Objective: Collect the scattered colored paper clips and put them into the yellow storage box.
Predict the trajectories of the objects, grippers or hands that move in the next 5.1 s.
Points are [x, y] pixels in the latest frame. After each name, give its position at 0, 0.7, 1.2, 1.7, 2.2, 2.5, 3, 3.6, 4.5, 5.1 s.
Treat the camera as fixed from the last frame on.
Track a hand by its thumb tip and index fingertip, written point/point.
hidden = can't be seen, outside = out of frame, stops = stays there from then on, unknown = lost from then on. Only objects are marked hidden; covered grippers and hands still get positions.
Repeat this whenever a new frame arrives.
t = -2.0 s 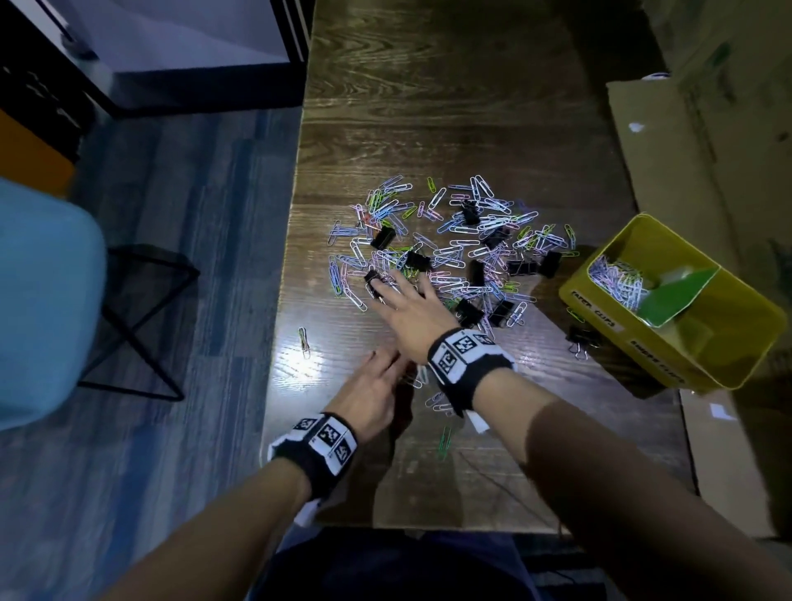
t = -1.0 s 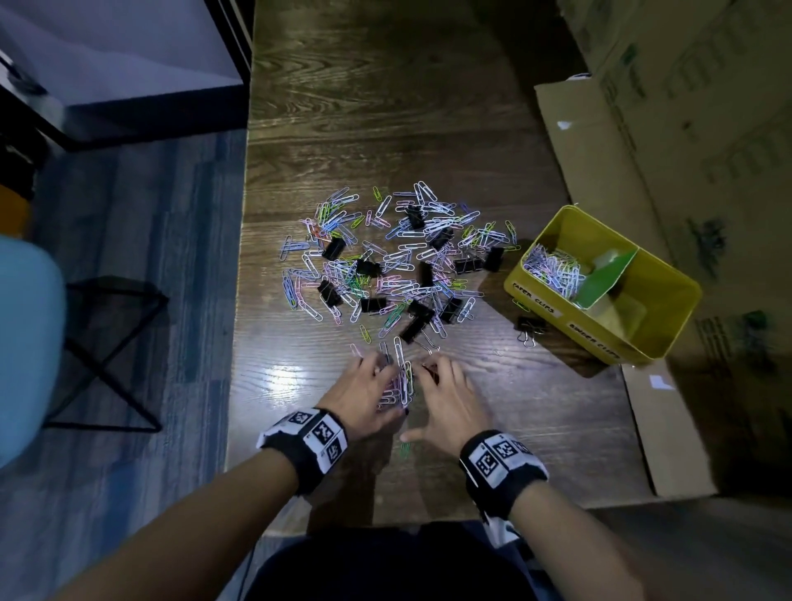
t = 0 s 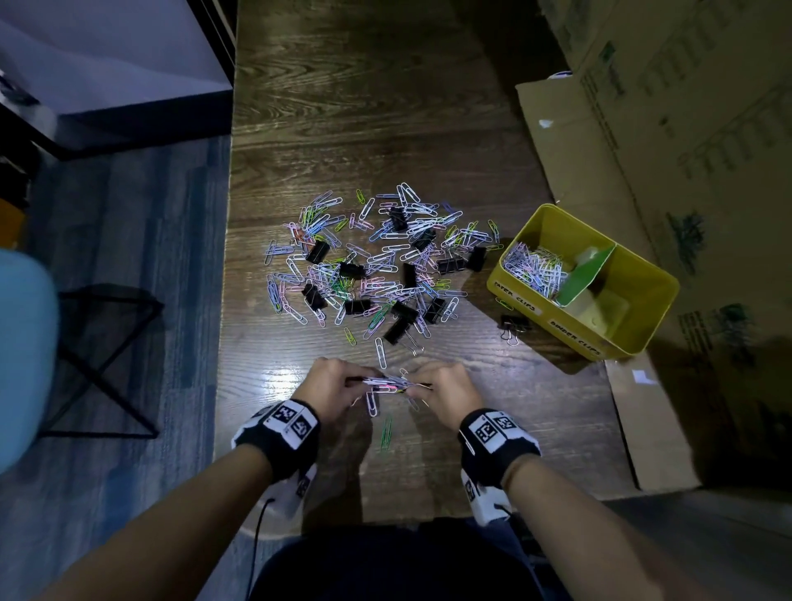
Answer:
bunch of colored paper clips: [385, 385] [440, 279] [571, 243] hidden hidden hidden hidden hidden hidden hidden
left hand: [371, 387]/[381, 377] [436, 289]/[438, 292] [553, 259]/[547, 250] [489, 319]/[513, 301] [439, 364]/[454, 328] [433, 312]/[459, 280] [405, 412]/[426, 384] [367, 381]/[384, 349] [397, 425]/[387, 369] [390, 420]/[401, 408]
right hand: [406, 390]/[406, 383] [506, 315]/[518, 290] [574, 226]/[585, 213] [541, 291]/[529, 282] [502, 323]/[501, 314] [518, 374]/[510, 356] [452, 349]/[440, 305] [409, 416]/[408, 360] [403, 434]/[421, 359] [419, 414]/[416, 404]

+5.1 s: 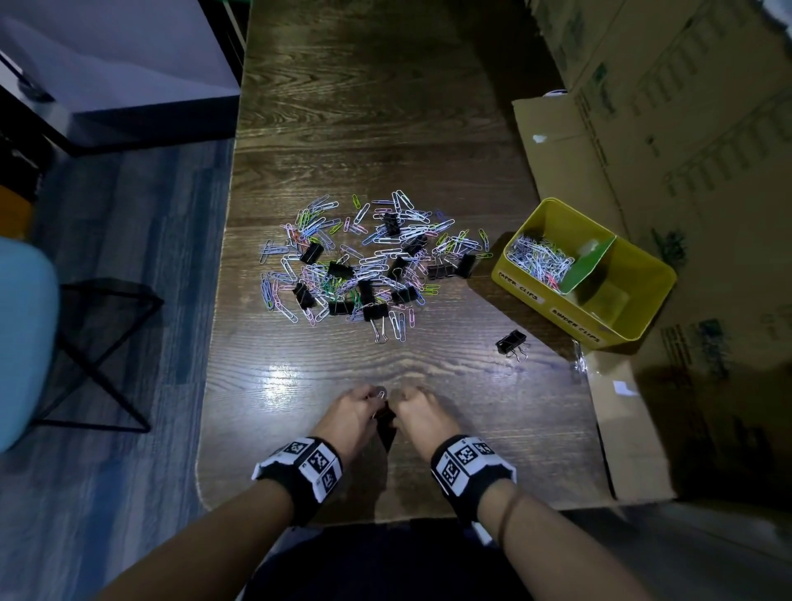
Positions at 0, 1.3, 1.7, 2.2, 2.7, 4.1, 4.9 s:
bunch of colored paper clips: [384, 398] [561, 244] [537, 247] hidden hidden hidden hidden
small bunch of colored paper clips: hidden [399, 407] [399, 407] [399, 407] [394, 410] [539, 257] hidden
black binder clip: [303, 295] [303, 295] [303, 295] [303, 295] [303, 295] [303, 295] [288, 262]
left hand: [372, 419]/[384, 408] [538, 252]/[545, 249] [512, 253]/[521, 252] [363, 441]/[389, 425] [380, 425]/[389, 395] [491, 278]/[488, 282] [333, 268]/[335, 257]
right hand: [401, 415]/[399, 405] [580, 242]/[592, 227] [552, 237]/[553, 230] [416, 422]/[408, 364] [398, 420]/[398, 392] [541, 271]/[539, 262] [405, 272]/[396, 262]

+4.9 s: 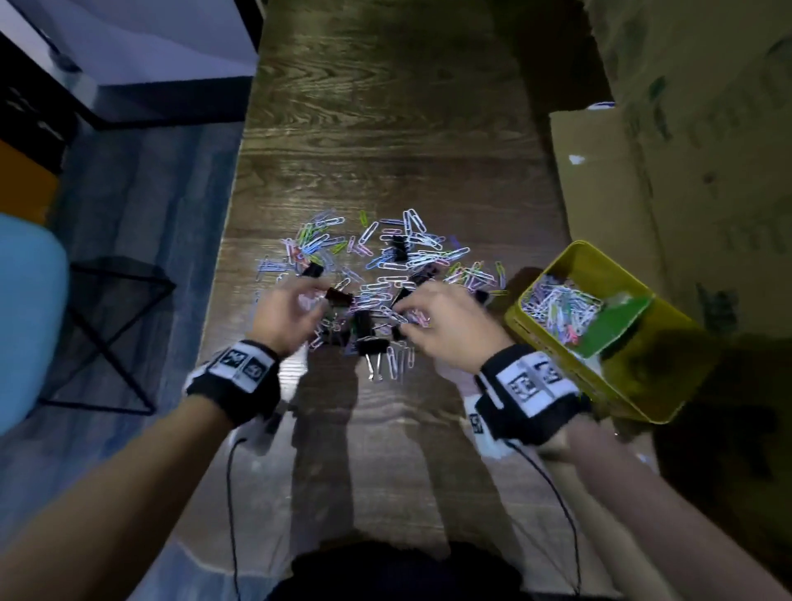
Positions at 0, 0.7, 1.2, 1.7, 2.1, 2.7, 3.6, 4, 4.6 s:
bunch of mostly white paper clips: hidden [293, 316] [297, 317] [331, 343] [302, 370] [311, 387] [282, 358] [517, 298] [623, 269]
black binder clip: [284, 284] [272, 252] [299, 240] stops
left hand: [326, 302]/[330, 290] [279, 256]/[271, 240] [297, 309]/[284, 276] [328, 354]/[323, 314] [285, 318]/[268, 288] [316, 408]/[322, 363] [273, 365]/[278, 349] [418, 296]/[432, 277] [561, 285]/[570, 283]
right hand: [402, 320]/[394, 305] [343, 285]/[339, 276] [335, 323]/[313, 295] [377, 352]/[369, 315] [340, 377]/[331, 332] [341, 390]/[331, 360] [354, 374]/[356, 359] [509, 318]/[526, 298] [614, 277]/[627, 268]

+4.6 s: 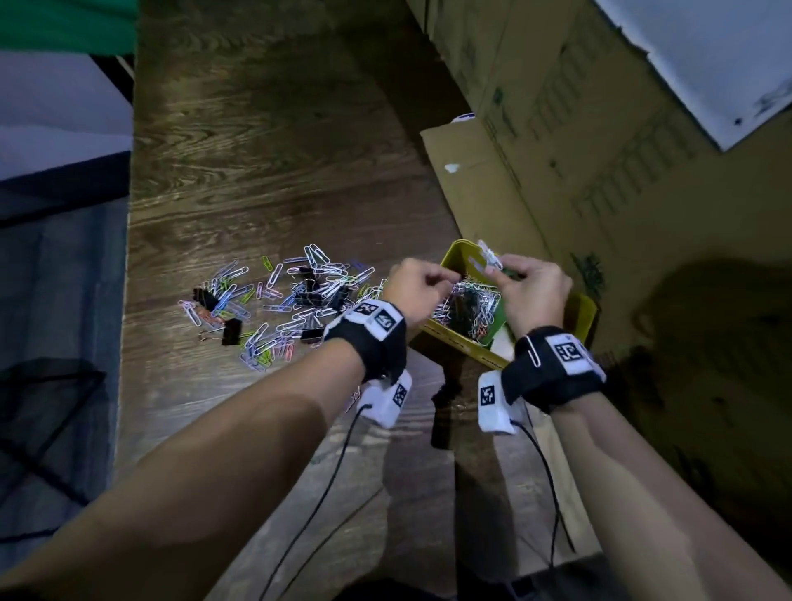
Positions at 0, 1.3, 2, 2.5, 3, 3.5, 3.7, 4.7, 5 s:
bunch of colored paper clips: hidden [268, 448] [267, 428] [265, 424] [292, 312] [480, 291] [463, 289] hidden hidden
black binder clip: [295, 394] [295, 394] [295, 394] [295, 394] hidden hidden hidden [302, 383] [333, 353]
left hand: [449, 283]/[458, 280] [271, 478]/[260, 424] [252, 460]/[261, 447] [245, 436]/[246, 431] [296, 328]/[300, 321] [465, 308]/[468, 299] [431, 296]/[440, 291] [317, 392]/[310, 381] [349, 361]/[342, 341]
right hand: [489, 265]/[499, 255] [288, 476]/[278, 415] [290, 437]/[281, 431] [291, 420]/[286, 411] [362, 352]/[365, 332] [503, 279]/[510, 263] [491, 283]/[483, 272] [353, 378]/[356, 368] [378, 370]/[369, 361]

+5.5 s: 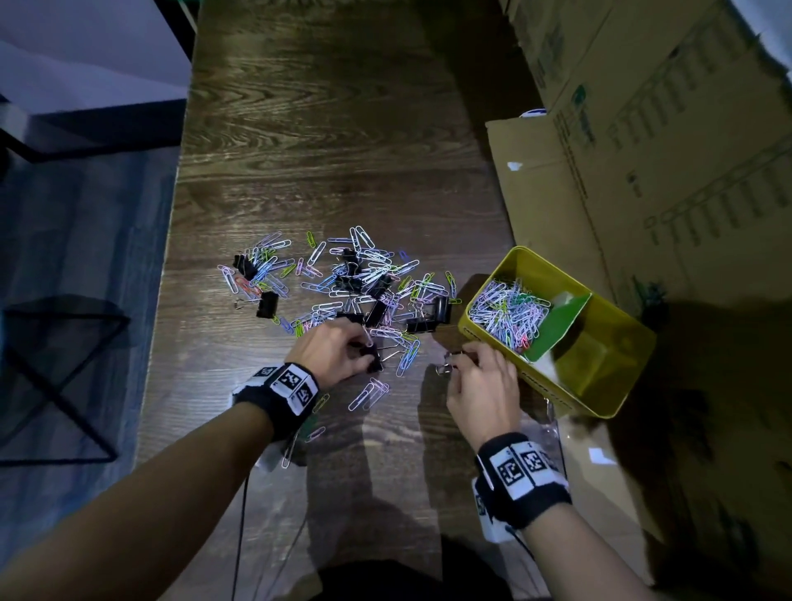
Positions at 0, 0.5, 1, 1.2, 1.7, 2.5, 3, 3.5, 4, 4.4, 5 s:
bunch of colored paper clips: hidden hidden hidden hidden [368, 384] [371, 388] [348, 393] [339, 415] [325, 418] [329, 426] [324, 420]
black binder clip: [369, 358] [356, 347] [351, 310] [347, 303] stops
left hand: [373, 359]/[363, 344] [361, 357]/[367, 336] [351, 322]/[350, 304] [351, 353]/[366, 338] [342, 377]/[366, 342] [354, 384]/[375, 367] [309, 379]/[341, 336] [317, 439]/[340, 411] [313, 452]/[316, 395] [323, 456]/[330, 394] [312, 430]/[307, 423]
right hand: [459, 389]/[453, 373] [423, 361]/[416, 319] [387, 396]/[392, 347] [387, 413]/[379, 364] [381, 399]/[382, 348] [392, 395]/[385, 362] [382, 440]/[362, 401] [355, 470]/[345, 419] [328, 462]/[338, 397] [329, 456]/[340, 396] [337, 425]/[343, 415]

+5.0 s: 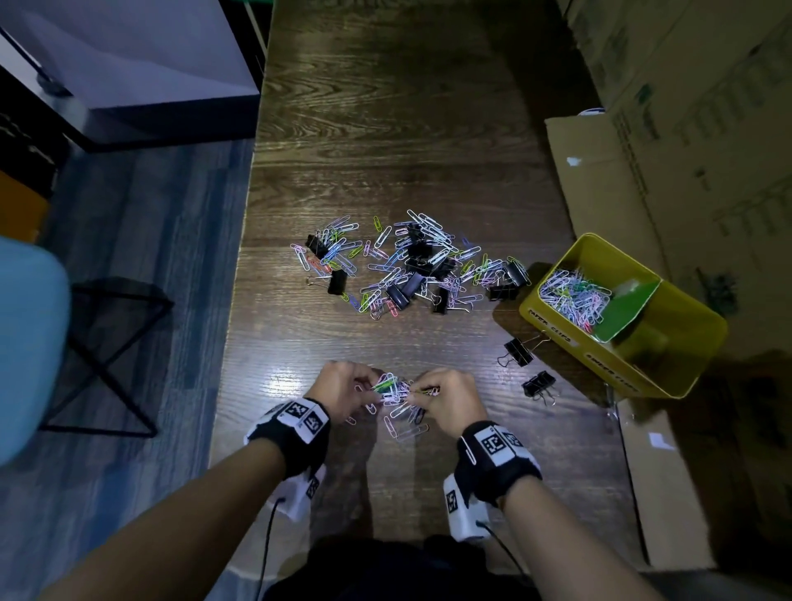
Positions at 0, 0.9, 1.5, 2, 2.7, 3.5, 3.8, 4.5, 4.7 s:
bunch of colored paper clips: [392, 392] [613, 294] [575, 283] hidden hidden hidden hidden hidden hidden
bunch of pink and white paper clips: hidden hidden [389, 406] [389, 406] [389, 423] [391, 410] [386, 410] [499, 295] [597, 262]
left hand: [381, 400]/[376, 393] [590, 294]/[592, 283] [428, 339]/[435, 334] [352, 441]/[362, 394] [381, 430]/[392, 397] [375, 411]/[381, 397] [381, 405]/[366, 393] [512, 291]/[499, 294] [597, 272]/[583, 274]
right hand: [405, 396]/[410, 388] [633, 264]/[645, 258] [567, 284]/[568, 266] [418, 439]/[420, 384] [396, 435]/[400, 411] [405, 421]/[407, 420] [399, 424]/[403, 425] [533, 331]/[543, 332] [613, 274]/[621, 278]

